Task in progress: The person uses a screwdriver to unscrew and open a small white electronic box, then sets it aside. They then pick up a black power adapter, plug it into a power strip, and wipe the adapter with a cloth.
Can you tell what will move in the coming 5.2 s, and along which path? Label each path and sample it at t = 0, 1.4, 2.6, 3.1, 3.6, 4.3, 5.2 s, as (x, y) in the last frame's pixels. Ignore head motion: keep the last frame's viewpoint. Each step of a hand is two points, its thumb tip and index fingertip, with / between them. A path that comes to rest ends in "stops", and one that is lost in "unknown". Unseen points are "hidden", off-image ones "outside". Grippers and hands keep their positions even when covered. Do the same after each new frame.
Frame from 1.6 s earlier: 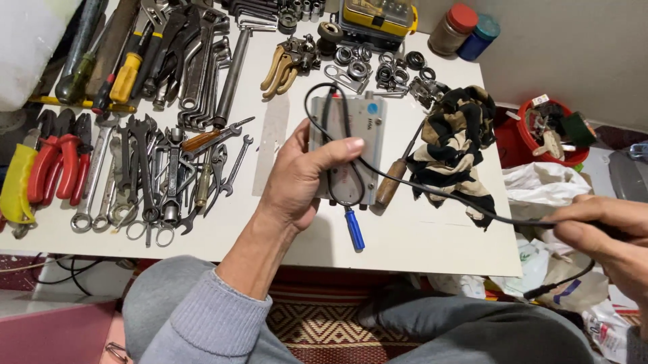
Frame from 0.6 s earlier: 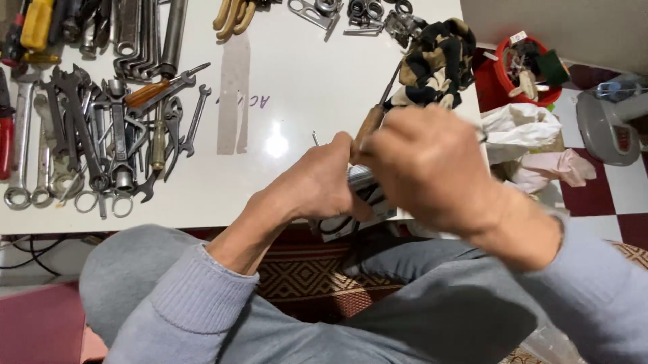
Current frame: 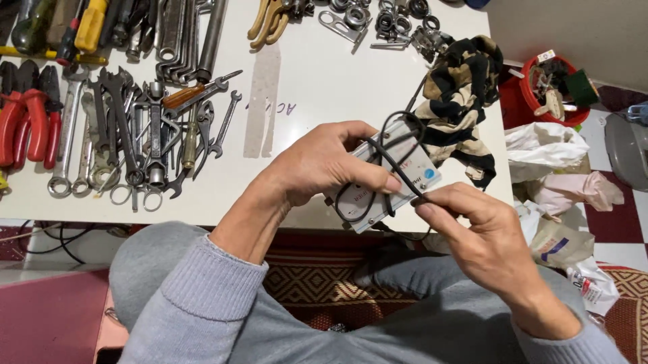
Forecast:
small white electronic box with black cord: (385, 177) (471, 106) (481, 22) (470, 25) stops
black and beige camouflage cloth: (461, 106) (461, 106) (461, 106) (461, 106) (461, 106) (511, 85) (456, 102)
small white plastic bag with green logo: (526, 222) (526, 222) (526, 222) (526, 222) (526, 222) (526, 222) (548, 213)
left hand: (398, 186)/(394, 158) (452, 146)/(411, 104) unknown
right hand: (420, 210)/(416, 210) (506, 108)/(500, 82) (492, 6)/(496, 7) (487, 14)/(488, 19) (553, 33)/(547, 34) (480, 122)/(490, 104) (562, 195)/(564, 194)

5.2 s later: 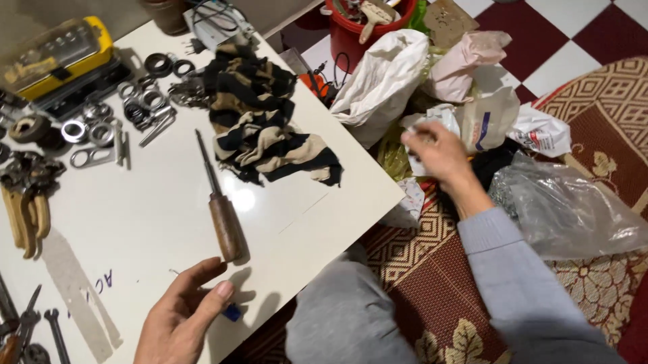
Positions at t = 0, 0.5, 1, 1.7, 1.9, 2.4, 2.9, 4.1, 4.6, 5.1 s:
black power adapter with cables: hidden (362, 145) (357, 143) (389, 157) (409, 155) (446, 125) (507, 46) outside (383, 12) (280, 113)
left hand: (227, 285)/(224, 261) (178, 299)/(184, 271) (184, 293)/(188, 269) (193, 282)/(198, 260) (190, 284)/(195, 262) (178, 298)/(189, 271) (170, 301)/(183, 269) (189, 288)/(192, 253) (264, 249)/(258, 212) (336, 139)/(313, 114)
right hand: (402, 138)/(409, 127) (374, 171)/(374, 151) (362, 173)/(371, 146) (399, 188)/(420, 152) (415, 187)/(447, 154) (471, 162)/(479, 140) (519, 124)/(555, 73) (452, 8)/outside (407, 97)/outside (386, 167)/(407, 74)

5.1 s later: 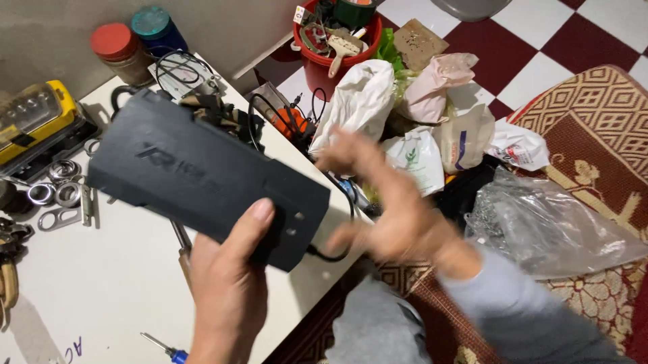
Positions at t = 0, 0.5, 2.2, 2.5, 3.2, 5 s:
black power adapter with cables: (208, 180) (190, 180) hidden hidden (80, 273) (76, 363)
large white plastic bag with red print: (359, 101) (360, 96) (378, 99) (360, 110) stops
left hand: (265, 203)/(250, 172) (245, 214)/(224, 178) unknown
right hand: (324, 223)/(337, 130) (341, 156)/(315, 119) (373, 149)/(355, 125) (334, 169)/(325, 161) (365, 96)/(347, 90) unknown

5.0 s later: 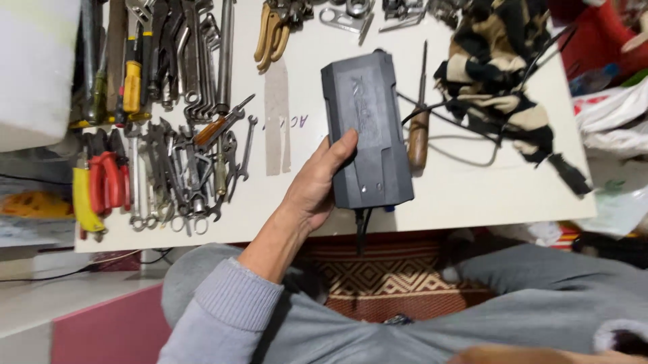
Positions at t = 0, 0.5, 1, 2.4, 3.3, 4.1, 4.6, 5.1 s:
black power adapter with cables: (367, 131) (365, 131) (341, 137) (310, 135) (323, 132) (331, 128) (335, 128) (353, 158)
left hand: (351, 134)/(358, 124) (344, 142)/(350, 137) (339, 143)/(342, 135) (334, 159)/(288, 124) (346, 155)/(293, 116) (346, 156)/(288, 109) (338, 164)/(297, 109) (334, 204)/(325, 124)

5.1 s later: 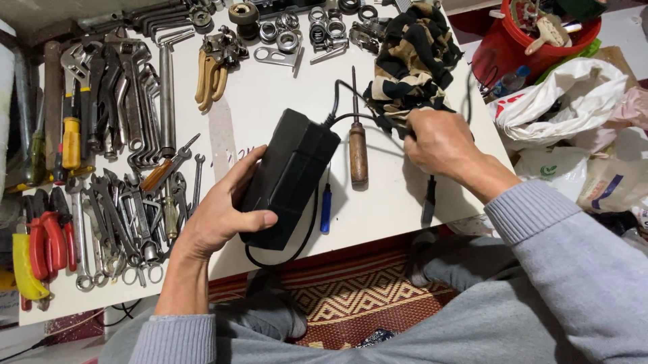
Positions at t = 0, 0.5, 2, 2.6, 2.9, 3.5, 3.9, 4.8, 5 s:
black power adapter with cables: (289, 178) (281, 172) (276, 154) (269, 147) (270, 152) (268, 165) stops
left hand: (273, 224)/(260, 150) (278, 215)/(248, 149) (287, 193)/(236, 143) (290, 180)/(275, 161) (290, 191)/(236, 157) (380, 225)/(371, 214) (457, 222)/(448, 194) (515, 155)/(526, 153) (509, 147)/(530, 148)
right hand: (405, 142)/(411, 138) (412, 108)/(420, 90) (419, 135)/(414, 114) (480, 138)/(467, 129) (495, 129)/(473, 121) (519, 74)/(500, 67) (519, 37)/(501, 26) (400, 160)/(399, 136) (473, 121)/(473, 105)

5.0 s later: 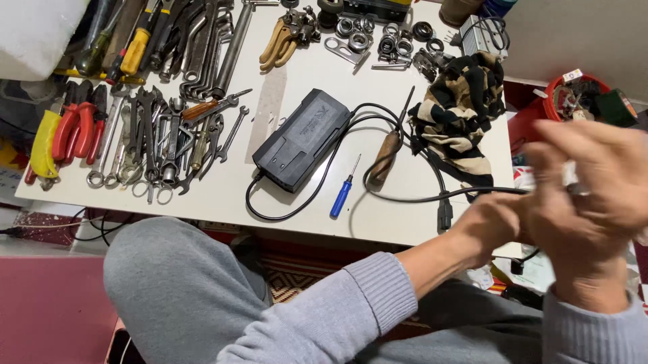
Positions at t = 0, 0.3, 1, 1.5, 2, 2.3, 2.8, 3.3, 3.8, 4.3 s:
left hand: (540, 189)/(556, 198) (534, 197)/(555, 210) (529, 225)/(547, 238) (519, 247)/(542, 254) (513, 265)/(498, 291) (416, 95)/(428, 106) (377, 92)/(379, 98) (247, 133)/(273, 139) (146, 166)/(178, 181) (175, 266)/(180, 267)
right hand: (536, 139)/(541, 125) (570, 164)/(582, 160) (541, 258)/(520, 235) (543, 259)/(539, 252) (563, 163)/(597, 125) (482, 157)/(489, 106) (403, 132)/(403, 97) (347, 132)/(336, 108) (225, 158)/(222, 143) (196, 198)/(183, 183)

